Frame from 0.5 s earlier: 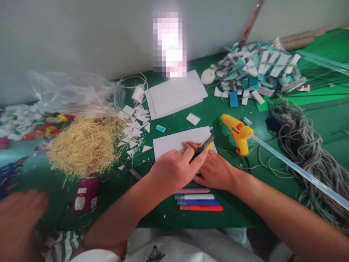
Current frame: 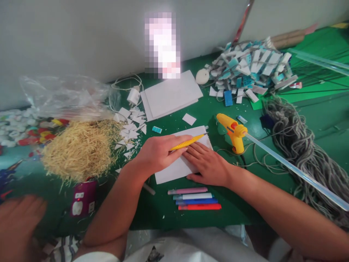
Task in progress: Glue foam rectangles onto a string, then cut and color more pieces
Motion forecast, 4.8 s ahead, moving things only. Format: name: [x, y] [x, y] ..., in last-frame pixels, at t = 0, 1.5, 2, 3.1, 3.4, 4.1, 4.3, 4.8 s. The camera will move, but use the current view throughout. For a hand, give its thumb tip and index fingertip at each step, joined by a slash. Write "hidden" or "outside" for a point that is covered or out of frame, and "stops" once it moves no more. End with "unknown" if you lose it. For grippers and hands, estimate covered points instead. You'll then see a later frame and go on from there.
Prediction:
yellow utility knife: [187, 143] [188, 141] [194, 138] [189, 139] [184, 141] [180, 145] [179, 146] [180, 143]
left hand: [186, 147]/[192, 138] [188, 143]/[191, 137] [195, 139]/[191, 137] [201, 141]/[200, 136] [200, 143]/[199, 137] [196, 138]/[199, 137] [196, 140]/[198, 138] [192, 137]/[195, 133]
right hand: [186, 177]/[177, 152] [188, 171]/[187, 165] [198, 153]/[199, 146] [194, 165]/[194, 165] [189, 168]/[179, 158] [187, 173]/[178, 157] stops

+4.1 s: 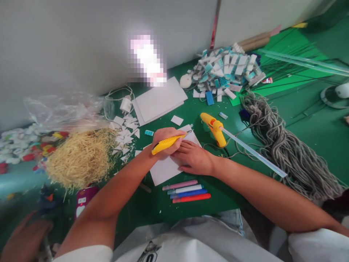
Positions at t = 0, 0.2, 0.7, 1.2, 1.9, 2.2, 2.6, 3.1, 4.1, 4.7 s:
yellow utility knife: [167, 143] [167, 145] [167, 142] [169, 145] [169, 144] [168, 145] [163, 147] [158, 149] [126, 172] [117, 181]
left hand: [180, 136]/[184, 136] [180, 138]/[184, 137] [176, 135]/[180, 132] [180, 139]/[185, 135] [184, 139]/[188, 137] [182, 141]/[186, 138] [176, 143]/[181, 140] [171, 146]/[179, 143] [140, 164]/[148, 161] [131, 173]/[139, 170]

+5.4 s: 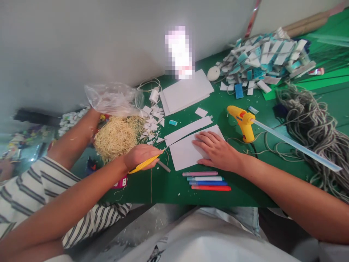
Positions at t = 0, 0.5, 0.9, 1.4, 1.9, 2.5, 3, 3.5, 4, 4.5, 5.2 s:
yellow utility knife: [146, 162] [148, 153] [149, 155] [138, 146] [145, 143] [152, 139] [155, 139] [163, 142] [159, 147] [158, 150] [155, 153]
white foam sheet: [194, 148] [194, 148] [192, 144] [182, 127] [186, 89] stops
white foam strip: [189, 130] [189, 130] [189, 130] [187, 131] [185, 132] [184, 133] [192, 140] [191, 140] [192, 147] [194, 143] [194, 143]
left hand: [156, 157]/[162, 155] [156, 144]/[151, 135] [158, 151]/[149, 137] [151, 138]/[136, 129] unknown
right hand: [196, 159]/[192, 142] [194, 162]/[192, 144] [196, 161]/[192, 140] [201, 161]/[194, 148] [201, 147]/[194, 136] [198, 144]/[192, 132] [200, 143]/[197, 136] [201, 141]/[197, 131] [203, 145]/[196, 139] [199, 146]/[196, 140] [190, 148]/[190, 140]

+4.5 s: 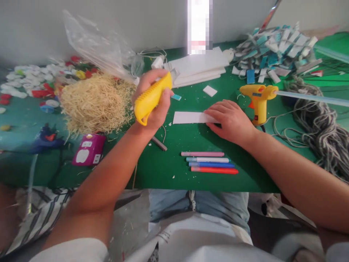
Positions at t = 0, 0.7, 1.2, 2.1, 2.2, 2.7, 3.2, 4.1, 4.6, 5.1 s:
yellow utility knife: [161, 109] [157, 114] [156, 118] [151, 123] [152, 123] [153, 122] [158, 124] [161, 127] [163, 129] [161, 125]
right hand: [207, 122]/[203, 117] [195, 124]/[195, 117] [196, 122]/[193, 118] [196, 121]/[193, 118] [196, 121]/[194, 118] stops

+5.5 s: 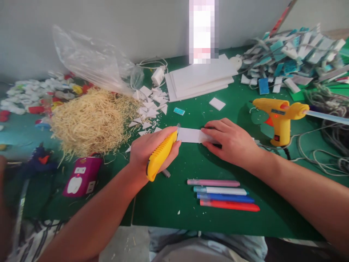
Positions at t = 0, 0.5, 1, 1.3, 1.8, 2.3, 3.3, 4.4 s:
yellow utility knife: [162, 154] [165, 154] [174, 159] [175, 159] [175, 157] [174, 156] [174, 169] [171, 186]
left hand: [175, 139]/[178, 133] [179, 141]/[181, 134] [184, 146]/[185, 137] [186, 145]/[186, 136] [183, 142]/[185, 135] [183, 142]/[188, 136] [182, 150]/[188, 145] [183, 159]/[194, 148]

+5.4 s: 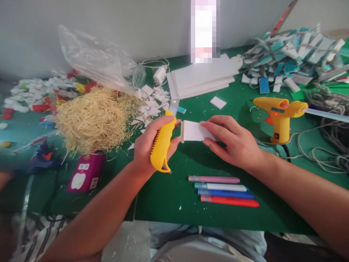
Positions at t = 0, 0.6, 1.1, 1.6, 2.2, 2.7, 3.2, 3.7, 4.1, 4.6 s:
yellow utility knife: [163, 140] [170, 139] [172, 140] [174, 140] [169, 145] [175, 144] [181, 149] [184, 150] [177, 160] [169, 153]
left hand: [179, 138]/[175, 121] [185, 147]/[178, 122] [182, 146]/[180, 124] [181, 144]/[183, 124] [176, 144]/[178, 126] [182, 144]/[185, 129] [189, 141]/[195, 129] [191, 139]/[196, 131] [185, 146]/[193, 141] [181, 143]/[188, 134]
right hand: [206, 141]/[198, 126] [206, 141]/[198, 128] [205, 141]/[200, 129] [205, 141]/[199, 130] [207, 135]/[204, 129] [206, 136]/[203, 130] [202, 136]/[198, 129] stops

